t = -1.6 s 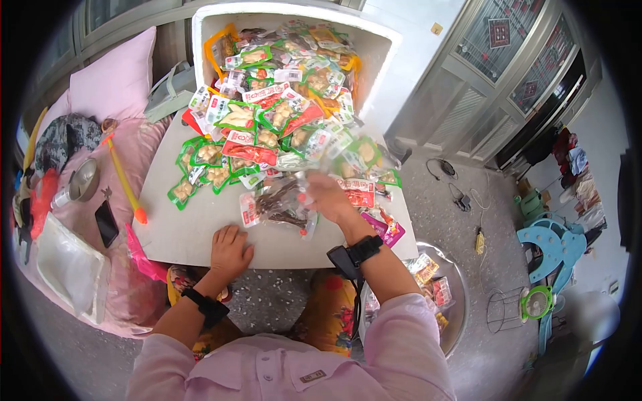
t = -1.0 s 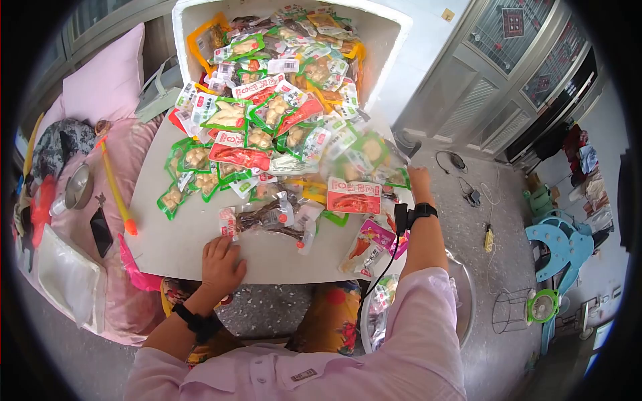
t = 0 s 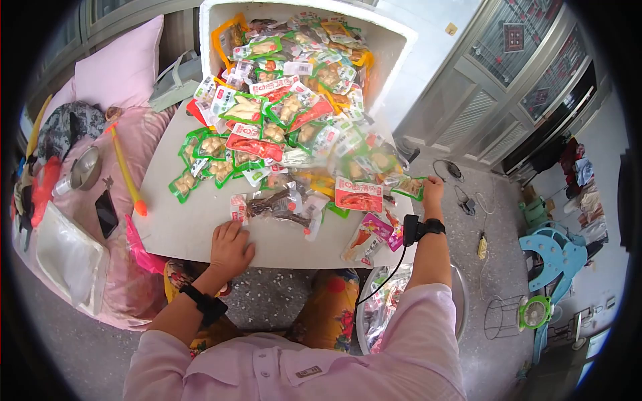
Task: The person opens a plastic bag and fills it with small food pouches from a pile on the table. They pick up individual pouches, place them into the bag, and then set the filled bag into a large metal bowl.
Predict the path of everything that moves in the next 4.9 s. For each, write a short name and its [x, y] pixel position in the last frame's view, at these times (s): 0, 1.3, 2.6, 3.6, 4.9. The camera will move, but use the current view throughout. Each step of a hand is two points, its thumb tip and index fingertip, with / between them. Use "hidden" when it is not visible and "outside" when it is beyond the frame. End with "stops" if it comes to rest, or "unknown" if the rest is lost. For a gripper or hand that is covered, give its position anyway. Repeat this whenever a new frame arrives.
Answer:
green pouch of pale round snacks: [405, 186] [265, 231] stops
yellow-edged snack pouch: hidden hidden [367, 167] [243, 217] [243, 217]
red snack pouch: hidden hidden [364, 188] [260, 200] [260, 200]
clear pouch of dark meat: [393, 153] [393, 153] [393, 153] [393, 153] [242, 189]
right hand: [422, 180]/[425, 177] [404, 162]/[405, 168] [380, 164]/[378, 165] [416, 165]/[416, 170] [279, 175]/[279, 169]

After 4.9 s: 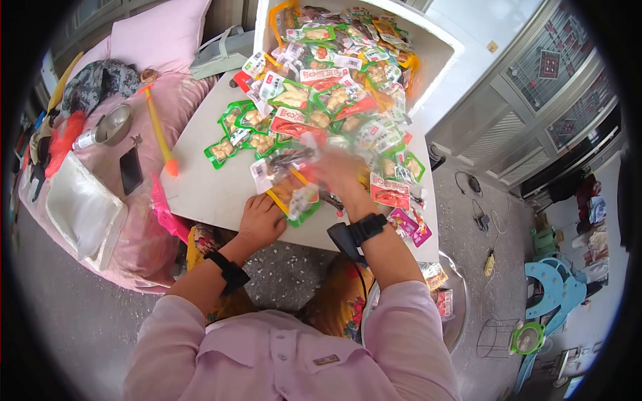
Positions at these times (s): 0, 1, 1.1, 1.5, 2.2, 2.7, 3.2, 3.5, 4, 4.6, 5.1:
clear pouch of dark meat: [281, 164] [260, 169] stops
green pouch with white label: [409, 166] [410, 163] [409, 163] [425, 171] [392, 199] [326, 175] stops
clear plastic bag: hidden hidden hidden hidden hidden hidden hidden [75, 233] [78, 220] [85, 223] [110, 225]
left hand: [281, 220]/[281, 206] [283, 220]/[283, 205] [283, 221]/[284, 206] [282, 222]/[284, 206] [260, 215]/[255, 209] [254, 222]/[252, 213] [251, 225]/[248, 216] [211, 237]/[206, 229] [82, 217]/[76, 207] [81, 222]/[81, 224] [132, 239]/[133, 242]
right hand: [323, 155]/[323, 151] [414, 165]/[423, 166] [415, 165]/[421, 165] [439, 175]/[444, 172] [405, 192]/[405, 178] [347, 175]/[347, 167] [417, 191]/[418, 188] [353, 253]/[353, 249] [339, 269]/[338, 264] [335, 268]/[335, 264] [311, 267]/[311, 263]

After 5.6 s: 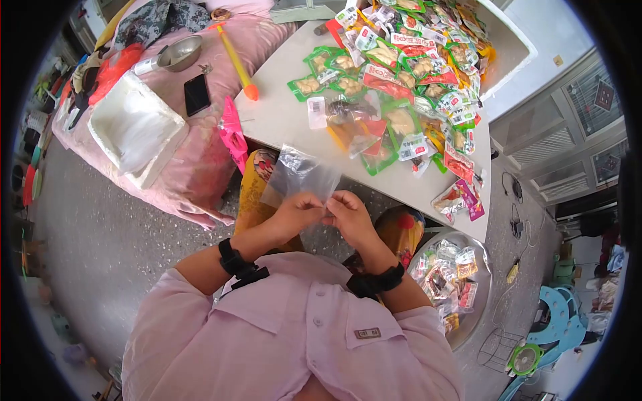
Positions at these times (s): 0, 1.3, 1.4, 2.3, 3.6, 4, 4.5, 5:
yellow-edged snack pouch: [350, 135] [350, 135] [350, 135] [338, 135] [357, 165] [342, 163] [313, 142] [318, 127]
clear plastic bag: [300, 178] [302, 140] [296, 123] [292, 127] [297, 135] [299, 137] [305, 139] [312, 129]
left hand: [323, 211]/[321, 212] [274, 155]/[286, 135] [272, 137]/[281, 119] [310, 142]/[310, 141] [317, 149]/[319, 137] [325, 150]/[323, 148] [325, 154]/[324, 152] [330, 150]/[328, 146]
right hand: [330, 199]/[325, 199] [327, 168]/[324, 165] [338, 159]/[339, 154] [343, 137]/[347, 133] [383, 171]/[383, 164] [359, 160]/[358, 153] [338, 162]/[339, 154] [337, 145]/[339, 139]

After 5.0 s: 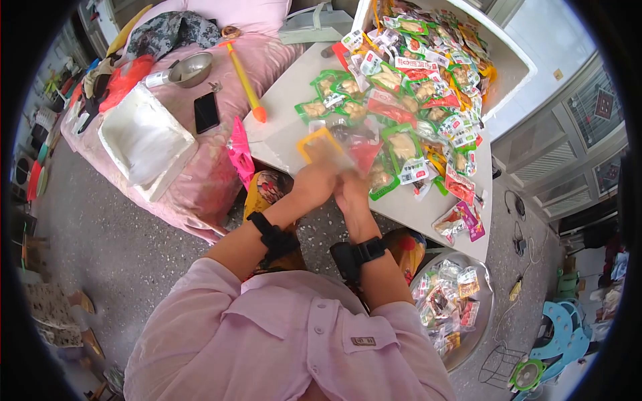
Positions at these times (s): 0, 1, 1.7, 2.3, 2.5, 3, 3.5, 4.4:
yellow-edged snack pouch: [435, 158] [435, 158] [435, 158] [435, 158] [435, 158] [435, 154] [448, 145] [365, 226]
left hand: [334, 174]/[333, 171] [325, 169]/[326, 163] [328, 172]/[327, 169] [328, 172]/[328, 168] [328, 172]/[327, 168] [328, 172]/[325, 171] [328, 173]/[325, 171] [374, 227]/[380, 214]
right hand: [341, 169]/[343, 163] [332, 167]/[332, 162] [381, 192]/[386, 183] [380, 185]/[386, 178] [422, 172]/[425, 166] [435, 160]/[435, 157] [456, 145]/[456, 147] [382, 202]/[380, 200]

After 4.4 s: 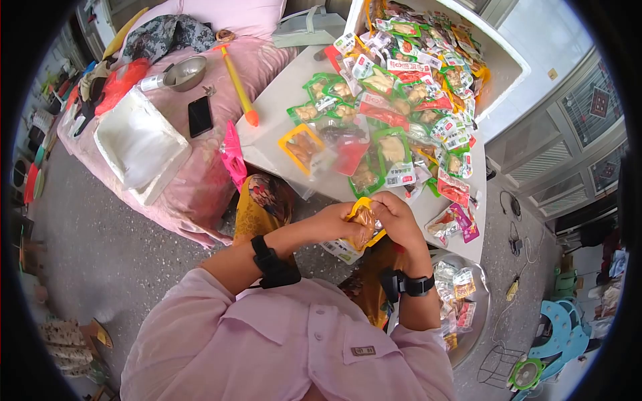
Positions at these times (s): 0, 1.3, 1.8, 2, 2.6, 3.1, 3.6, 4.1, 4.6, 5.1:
yellow-edged snack pouch: [306, 150] [306, 149] [302, 143] [307, 146] [319, 145] [318, 142] stops
yellow-edged snack pouch: [356, 229] [351, 193] [309, 165] [307, 165] [296, 157] [294, 155] [294, 156] [292, 160] stops
yellow-edged snack pouch: hidden hidden hidden hidden hidden hidden [441, 156] [407, 172] [343, 203] [376, 209]
left hand: [364, 229]/[371, 217] [317, 178]/[315, 176] [321, 183]/[319, 181] [322, 185]/[320, 183] [321, 184]/[322, 180] [321, 185]/[321, 181] [321, 186]/[322, 181] [324, 188]/[323, 180] [336, 192]/[345, 187] [344, 206]/[344, 198]
right hand: [373, 205]/[371, 203] [364, 198]/[365, 191] [332, 179]/[329, 176] [333, 181]/[332, 180] [420, 161]/[420, 157] [437, 156]/[437, 156] [446, 152]/[446, 151] [431, 174]/[430, 173] [357, 239]/[363, 225] [394, 219]/[394, 210]

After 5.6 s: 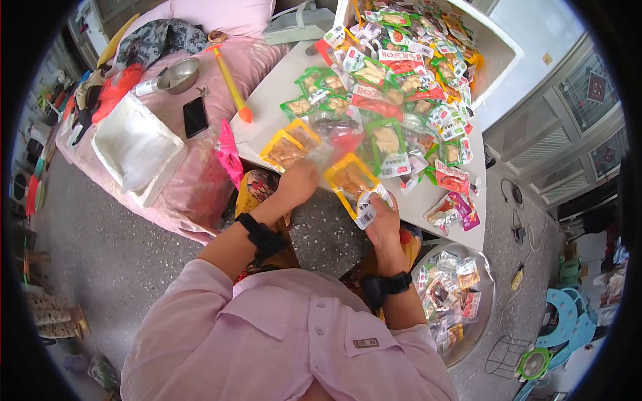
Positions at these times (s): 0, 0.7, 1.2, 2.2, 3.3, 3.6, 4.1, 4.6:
clear plastic bag: [297, 151] [293, 150] [293, 152] [303, 148] [388, 261] [476, 276] [444, 302] [423, 318]
yellow-edged snack pouch: [358, 188] [322, 166] [303, 153] hidden hidden hidden hidden hidden
left hand: [314, 172]/[313, 170] [318, 173]/[315, 173] [312, 182]/[310, 180] [283, 171]/[287, 161] [360, 232]/[363, 235] [336, 219]/[339, 222] [312, 218]/[312, 220] [313, 219]/[311, 220]
right hand: [374, 194]/[375, 187] [334, 167]/[332, 159] [318, 174]/[318, 168] [333, 158]/[331, 148] [406, 272]/[408, 268] [476, 289]/[475, 290] [449, 309]/[449, 310] [428, 341]/[429, 339]

